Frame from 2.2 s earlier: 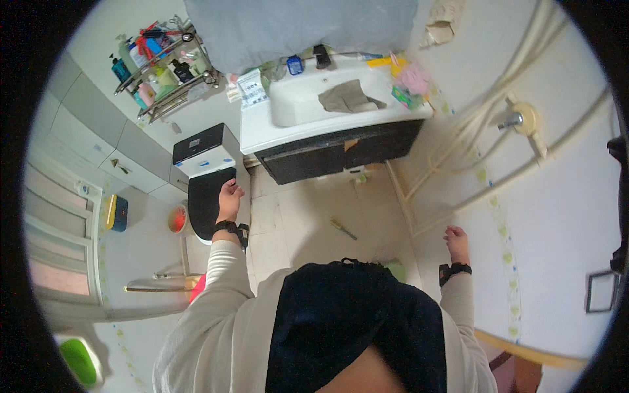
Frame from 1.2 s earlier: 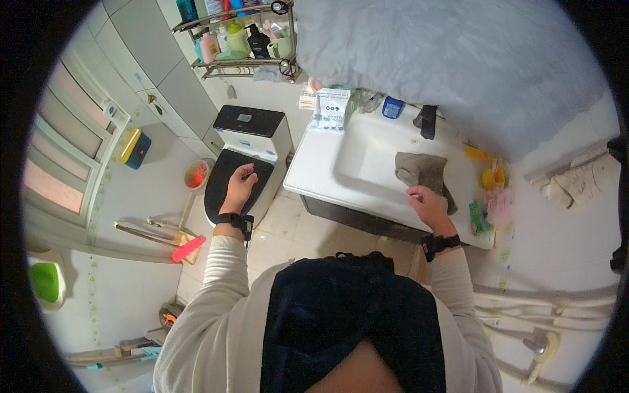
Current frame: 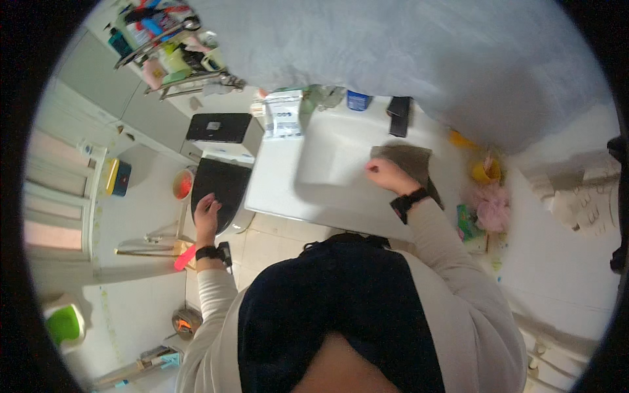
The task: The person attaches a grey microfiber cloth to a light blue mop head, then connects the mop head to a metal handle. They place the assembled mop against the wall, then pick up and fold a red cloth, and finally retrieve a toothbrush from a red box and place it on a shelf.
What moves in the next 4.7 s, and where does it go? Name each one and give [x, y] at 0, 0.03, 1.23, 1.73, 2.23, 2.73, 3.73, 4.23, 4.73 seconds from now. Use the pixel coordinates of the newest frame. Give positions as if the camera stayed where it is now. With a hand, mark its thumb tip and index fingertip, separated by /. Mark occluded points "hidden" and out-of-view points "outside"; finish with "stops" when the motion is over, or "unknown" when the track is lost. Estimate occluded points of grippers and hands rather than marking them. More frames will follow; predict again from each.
white plastic pouch with blue print: [283, 114] [283, 114] [282, 120] [280, 144] [274, 151] [275, 148] stops
pink soap dish with green soap: [261, 93] [261, 93] [284, 85] [281, 88] [278, 126] [284, 121] stops
white tissue wipe: hidden hidden hidden hidden hidden [270, 80] [279, 84] [284, 83] [291, 86]
left hand: [216, 204]/[214, 196] [216, 202]/[214, 194] [273, 136]/[271, 136] [266, 159]/[266, 159] [263, 165]/[264, 165] [266, 162]/[266, 159] [269, 164]/[260, 145] [277, 157]/[267, 127] [279, 153]/[272, 123]
right hand: [366, 173]/[365, 170] [369, 174]/[369, 171] [306, 94]/[294, 73] [297, 106]/[293, 75] [298, 139]/[285, 110] [286, 89]/[286, 84] [292, 84]/[288, 83] [289, 81]/[293, 78] [298, 82]/[299, 79]

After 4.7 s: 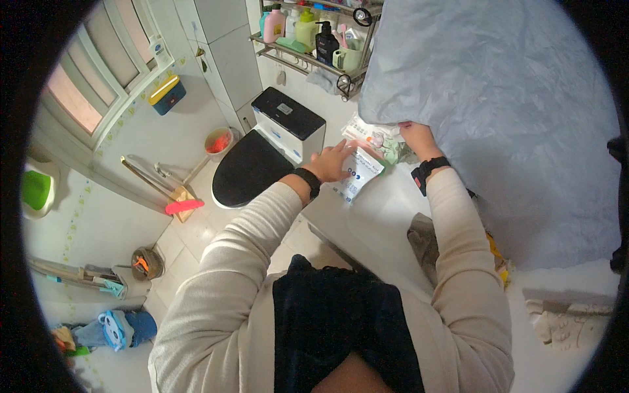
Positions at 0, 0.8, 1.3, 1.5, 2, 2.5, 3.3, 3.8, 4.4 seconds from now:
white tissue wipe: [389, 129] [379, 129] [424, 224] [425, 227] [435, 219] [426, 213] [426, 221] stops
left hand: [347, 179]/[355, 150] [362, 177]/[378, 153] [405, 185]/[411, 167] [444, 205]/[445, 190] [451, 192]/[455, 178] [427, 200]/[431, 213] [433, 215]/[437, 219] [429, 198]/[438, 213] [433, 205]/[437, 220]
right hand: [398, 129]/[398, 127] [394, 145]/[396, 139] [422, 225]/[429, 213] [429, 227]/[429, 223] [432, 213]/[430, 209] [422, 210]/[418, 206] [427, 214]/[424, 211] [431, 213]/[429, 206] [432, 215]/[428, 212]

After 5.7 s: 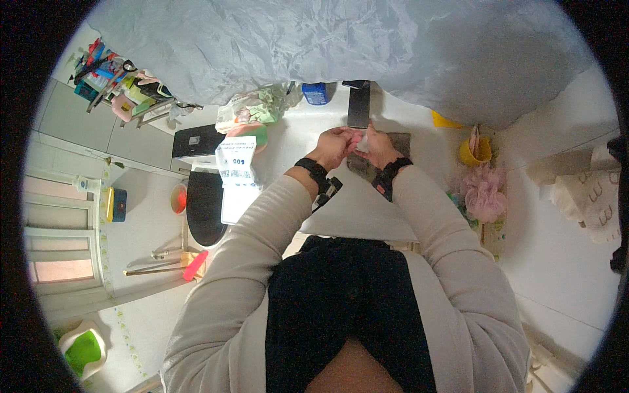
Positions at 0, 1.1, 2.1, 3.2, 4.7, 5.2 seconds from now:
white tissue wipe: [362, 142] [358, 140] hidden [187, 326] [198, 389] [197, 385]
left hand: [352, 128]/[358, 131] [348, 118]/[354, 90] [241, 205]/[225, 184] outside [200, 387]/[199, 385] [196, 389]/[198, 388]
right hand: [364, 127]/[356, 131] [355, 135]/[354, 143] [327, 126]/[327, 121] [189, 328]/[185, 325] [199, 388]/[197, 388] [193, 380]/[193, 382]

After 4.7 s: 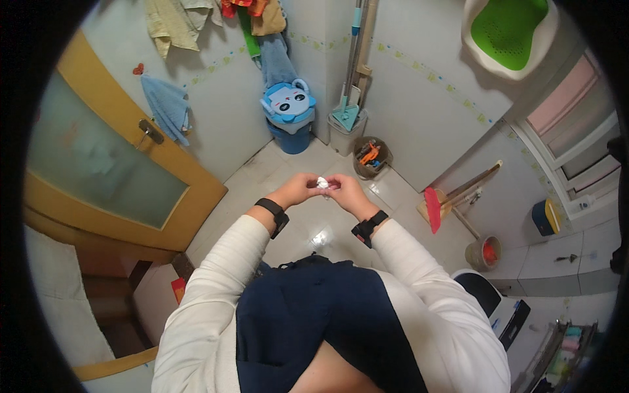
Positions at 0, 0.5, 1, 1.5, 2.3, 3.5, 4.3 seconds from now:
white tissue wipe: [322, 183] [326, 182] [311, 146] [228, 146] [232, 118] [219, 80] [241, 40]
left hand: [325, 192]/[325, 186] [322, 175]/[320, 176] [291, 130]/[300, 136] [231, 140]/[229, 137] [210, 115]/[218, 116] [211, 84]/[214, 81] [220, 66]/[219, 60]
right hand: [324, 192]/[324, 184] [338, 182]/[334, 178] [330, 154]/[334, 148] [235, 148]/[238, 148] [244, 109]/[245, 114] [219, 85]/[220, 82] [230, 50]/[235, 38]

